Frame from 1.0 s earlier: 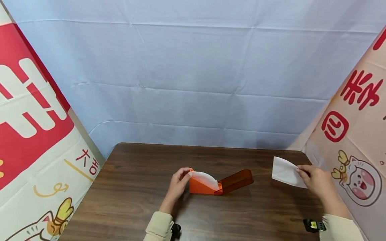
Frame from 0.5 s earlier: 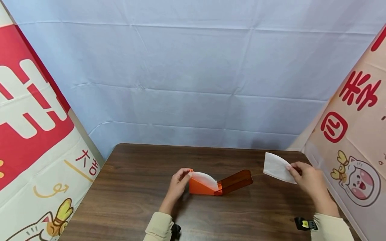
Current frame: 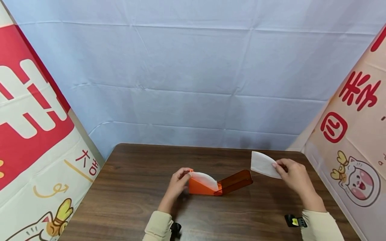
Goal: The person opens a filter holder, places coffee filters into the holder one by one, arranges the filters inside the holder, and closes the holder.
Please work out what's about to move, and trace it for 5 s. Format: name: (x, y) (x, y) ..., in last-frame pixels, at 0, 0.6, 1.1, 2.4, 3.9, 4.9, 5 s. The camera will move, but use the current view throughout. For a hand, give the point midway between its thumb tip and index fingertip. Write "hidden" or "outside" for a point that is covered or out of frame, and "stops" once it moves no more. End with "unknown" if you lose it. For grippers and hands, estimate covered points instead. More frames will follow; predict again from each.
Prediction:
white paper coffee filter: (265, 165) (249, 161) (237, 163) (222, 164) (209, 175) (205, 178) (205, 178)
right hand: (279, 165) (264, 163) (253, 164) (238, 164) (223, 173) (218, 178) (218, 178)

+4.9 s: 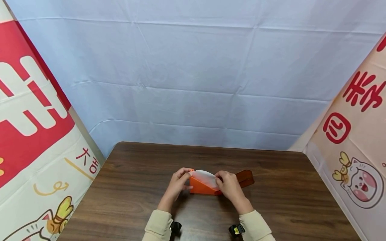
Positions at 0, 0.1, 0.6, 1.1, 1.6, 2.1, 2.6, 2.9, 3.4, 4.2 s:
left hand: (197, 172) (197, 172) (197, 172) (196, 171) (194, 172) (195, 176) (194, 177) (195, 179) stops
right hand: (219, 178) (219, 178) (216, 180) (216, 181) (219, 181) (232, 178) (242, 176) (247, 176) stops

